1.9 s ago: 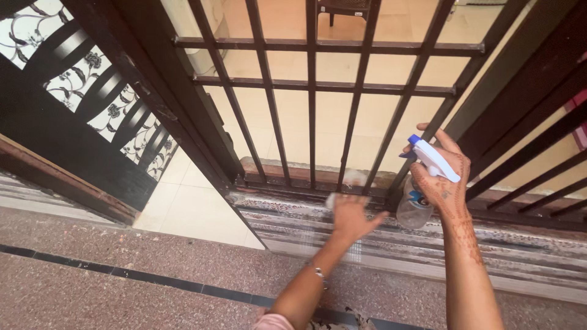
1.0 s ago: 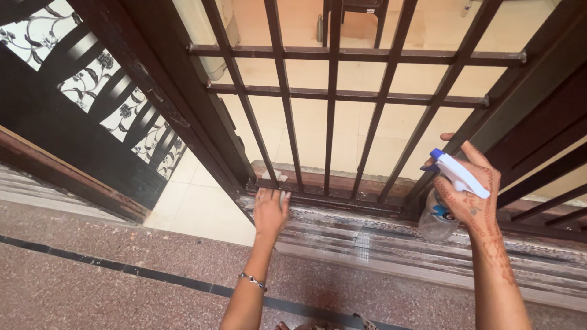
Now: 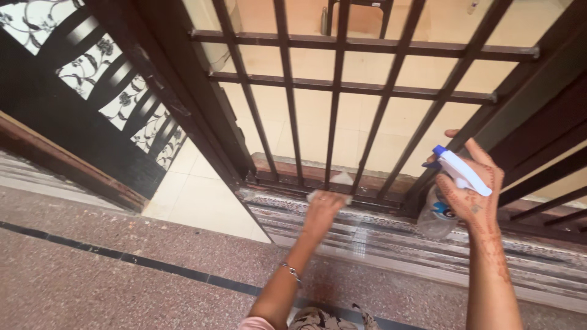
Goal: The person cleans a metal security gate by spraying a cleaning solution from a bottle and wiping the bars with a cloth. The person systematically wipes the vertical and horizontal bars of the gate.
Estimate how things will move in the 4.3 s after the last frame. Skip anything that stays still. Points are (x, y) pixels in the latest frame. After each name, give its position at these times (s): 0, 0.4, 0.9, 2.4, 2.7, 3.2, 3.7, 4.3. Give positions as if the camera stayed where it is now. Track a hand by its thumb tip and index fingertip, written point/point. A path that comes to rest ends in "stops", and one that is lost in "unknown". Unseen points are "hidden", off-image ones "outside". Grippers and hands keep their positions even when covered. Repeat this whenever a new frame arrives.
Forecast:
clear spray bottle with white and blue trigger: (444, 198) (446, 199) (446, 196) (467, 254) (467, 262) (493, 234) (538, 199) (538, 198)
grey-white cleaning cloth: (332, 192) (279, 181) (379, 204) (388, 190) (384, 191) (456, 124) (437, 169) (508, 106)
left hand: (334, 204)/(346, 199) (288, 194)/(286, 181) (392, 226)/(397, 203) (392, 217)/(394, 182) (385, 207)/(390, 181) (495, 193)/(491, 134) (428, 200)/(459, 173) (488, 138)/(528, 119)
right hand: (441, 178)/(436, 159) (441, 179)/(438, 159) (438, 173)/(428, 156) (460, 229)/(454, 211) (461, 236)/(456, 217) (498, 210)/(503, 190) (550, 161)/(546, 145) (551, 153)/(549, 151)

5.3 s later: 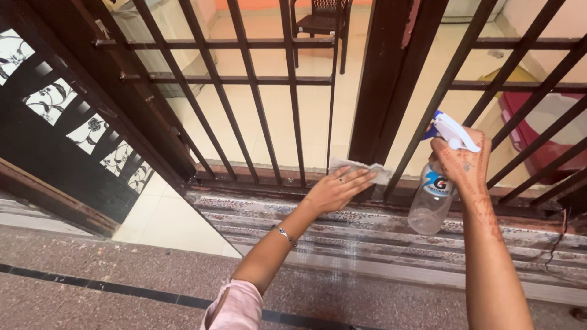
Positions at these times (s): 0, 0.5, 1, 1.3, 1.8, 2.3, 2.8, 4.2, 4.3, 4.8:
clear spray bottle with white and blue trigger: (440, 176) (441, 179) (411, 223) (377, 218) (369, 235) (365, 262) (373, 269) (378, 271) (373, 265) (331, 238)
grey-white cleaning cloth: (361, 171) (382, 105) (357, 203) (346, 212) (317, 179) (377, 102) (354, 194) (348, 208) (362, 215) (345, 199)
left hand: (355, 192)/(372, 179) (386, 139)/(401, 120) (343, 218)/(365, 208) (336, 241)/(351, 218) (324, 203)/(323, 178) (391, 142)/(396, 111) (337, 212)/(360, 202) (358, 231)/(362, 213) (364, 247)/(367, 218) (347, 251)/(343, 205)
right hand: (437, 140)/(436, 138) (439, 145)/(436, 146) (410, 200)/(404, 186) (372, 194)/(372, 178) (368, 204)/(376, 199) (363, 237)/(367, 226) (369, 246)/(370, 233) (376, 245)/(376, 233) (373, 239)/(373, 226) (323, 257)/(342, 205)

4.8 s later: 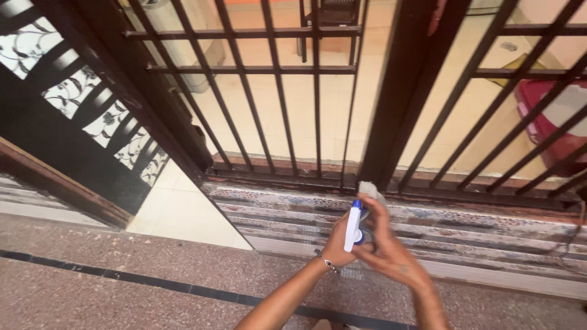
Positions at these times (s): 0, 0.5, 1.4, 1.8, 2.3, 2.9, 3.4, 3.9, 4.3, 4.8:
clear spray bottle with white and blue trigger: (356, 231) (344, 203) (373, 151) (356, 157) (357, 159) (359, 159) (356, 162) (352, 161) (351, 159) (353, 164)
grey-white cleaning cloth: (370, 192) (417, 171) (429, 80) (408, 144) (397, 134) (421, 85) (388, 165) (410, 99) (375, 191) (438, 140)
left hand: (371, 245)/(367, 199) (360, 214)/(359, 173) (392, 142)/(374, 110) (370, 153)/(372, 121) (373, 156)/(375, 124) (371, 154)/(375, 125) (370, 154)/(370, 126) (364, 154)/(368, 125) stops
right hand: (349, 250)/(367, 197) (413, 179)/(421, 172) (388, 119)/(395, 84) (379, 170)/(380, 142) (380, 148)/(399, 124) (393, 110)/(420, 78) (371, 179)/(374, 159) (377, 115)/(405, 88) (362, 204)/(355, 188) (446, 156)/(427, 133)

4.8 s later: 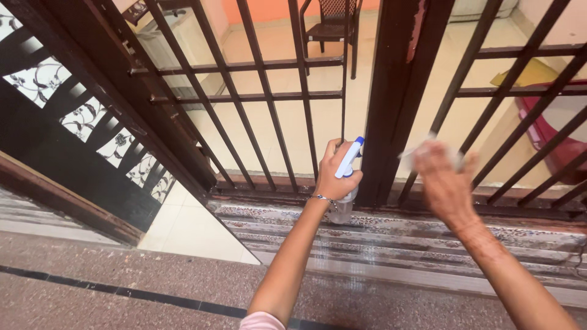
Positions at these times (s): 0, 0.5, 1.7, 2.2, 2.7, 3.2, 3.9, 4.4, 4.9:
clear spray bottle with white and blue trigger: (345, 180) (381, 174) (370, 172) (373, 175) (375, 174) stops
grey-white cleaning cloth: (429, 152) (455, 106) (410, 170) (438, 106) (409, 179) (439, 109) (416, 158) (419, 144) (428, 122)
left hand: (356, 169)/(356, 143) (388, 167)/(389, 138) (386, 165)/(387, 141) (389, 167)/(388, 143) (389, 167)/(388, 145) stops
right hand: (438, 167)/(417, 145) (444, 113)/(480, 88) (411, 169)/(420, 162) (442, 97)/(443, 98) (408, 176)/(417, 170) (436, 102)/(437, 95) (407, 156)/(419, 145) (420, 137)/(418, 139) (425, 117)/(423, 119)

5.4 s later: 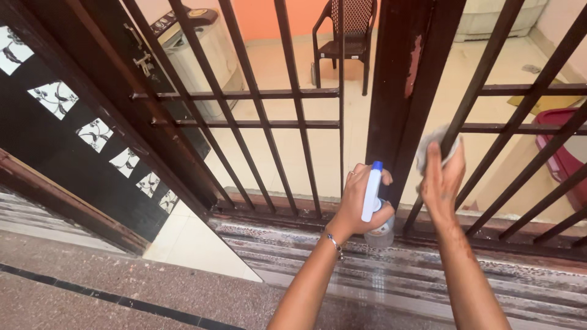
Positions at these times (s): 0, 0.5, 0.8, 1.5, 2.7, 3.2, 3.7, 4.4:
clear spray bottle with white and blue trigger: (377, 206) (371, 203) (373, 205) (373, 209) (363, 205) (364, 209) (414, 223) (410, 203)
grey-white cleaning cloth: (437, 148) (407, 202) (419, 231) (400, 231) (386, 219) (399, 238) (524, 184) (460, 148)
left hand: (386, 203)/(385, 182) (381, 202)/(382, 181) (384, 204)/(384, 183) (382, 211)/(383, 187) (373, 205)/(372, 184) (379, 208)/(377, 184) (426, 219)/(418, 175) (419, 206)/(422, 166)
right hand: (434, 144)/(433, 144) (406, 197)/(409, 195) (419, 247)/(417, 231) (391, 254)/(394, 228) (380, 236)/(385, 219) (396, 256)/(391, 235) (497, 195)/(506, 190) (472, 151)/(450, 148)

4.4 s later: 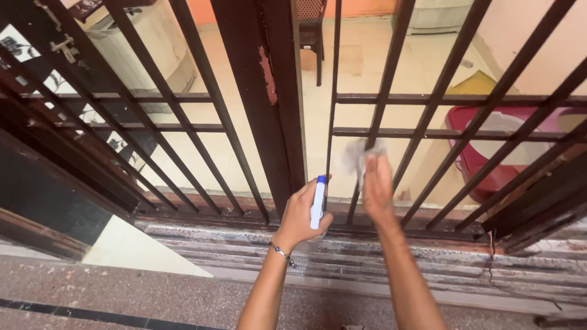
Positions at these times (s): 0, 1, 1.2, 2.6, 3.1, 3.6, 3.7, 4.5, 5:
clear spray bottle with white and blue trigger: (317, 211) (319, 213) (321, 212) (335, 214) (337, 211) (337, 210) (337, 209) (342, 209) (343, 210)
grey-white cleaning cloth: (363, 156) (355, 193) (351, 213) (364, 161) (359, 202) (363, 170) (360, 194) (451, 159) (381, 200)
left hand: (326, 213)/(328, 175) (330, 212)/(329, 176) (332, 212)/(332, 176) (343, 211)/(345, 183) (351, 209)/(349, 183) (346, 208)/(349, 181) (346, 206)/(348, 181) (349, 205)/(351, 181) (352, 205)/(351, 181)
right hand: (371, 159)/(358, 155) (353, 185)/(355, 192) (349, 214)/(355, 221) (370, 155)/(358, 153) (356, 204)/(355, 204) (369, 166)/(359, 180) (361, 190)/(355, 196) (435, 171)/(441, 161) (382, 199)/(382, 199)

